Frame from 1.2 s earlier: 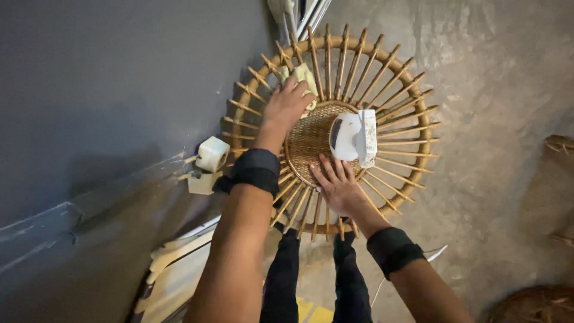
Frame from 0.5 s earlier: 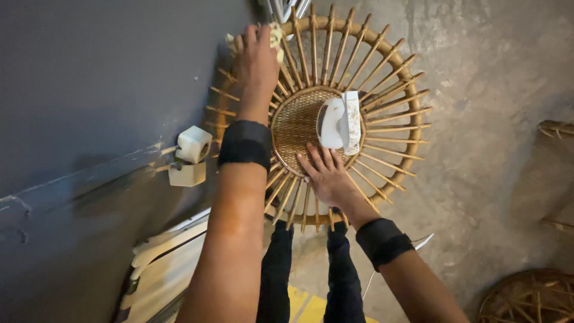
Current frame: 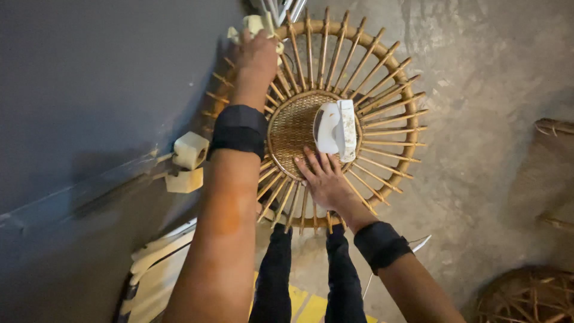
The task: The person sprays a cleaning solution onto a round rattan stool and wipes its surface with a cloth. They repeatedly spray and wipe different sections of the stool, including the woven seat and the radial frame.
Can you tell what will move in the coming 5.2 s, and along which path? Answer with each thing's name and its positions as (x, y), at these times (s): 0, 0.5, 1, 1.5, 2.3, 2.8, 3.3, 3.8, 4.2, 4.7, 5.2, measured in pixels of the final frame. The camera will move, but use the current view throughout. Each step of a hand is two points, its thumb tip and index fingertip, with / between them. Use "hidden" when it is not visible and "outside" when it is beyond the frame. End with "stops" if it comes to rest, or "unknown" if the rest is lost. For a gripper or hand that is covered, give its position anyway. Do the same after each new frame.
pale yellow cloth: (257, 36) (263, 70) (263, 86) (244, 46) (267, 102) (220, 75) (235, 91) (256, 108) (221, 108) (244, 122) (241, 139)
left hand: (270, 53)/(272, 43) (276, 91)/(280, 79) (272, 93)/(266, 76) (270, 63)/(250, 34) (278, 118)/(278, 104) (229, 83)/(209, 64) (253, 98)/(245, 81) (273, 120)/(267, 101) (234, 115)/(219, 99) (263, 134)/(251, 115) (260, 148)/(245, 136)

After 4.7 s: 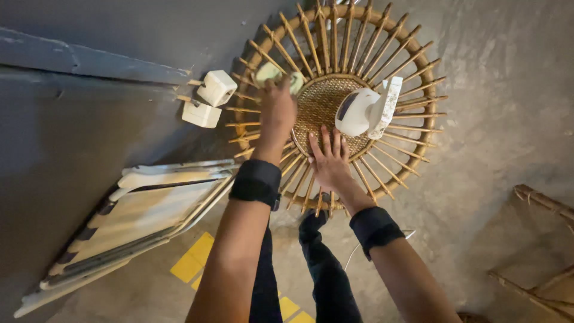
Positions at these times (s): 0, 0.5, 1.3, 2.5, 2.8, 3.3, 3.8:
pale yellow cloth: (278, 78) (271, 90) (271, 95) (240, 122) (259, 121) (273, 136) (299, 133)
left hand: (291, 97)/(287, 74) (286, 106)/(276, 89) (285, 110)/(279, 90) (252, 133)/(242, 114) (276, 131)/(267, 117) (289, 151)/(284, 131) (304, 149)/(303, 132)
right hand: (312, 160)/(313, 133) (312, 159)/(314, 131) (312, 158)/(314, 131) (313, 154)/(315, 126) (311, 155)/(313, 129) (313, 160)/(310, 135) (351, 177)/(346, 161)

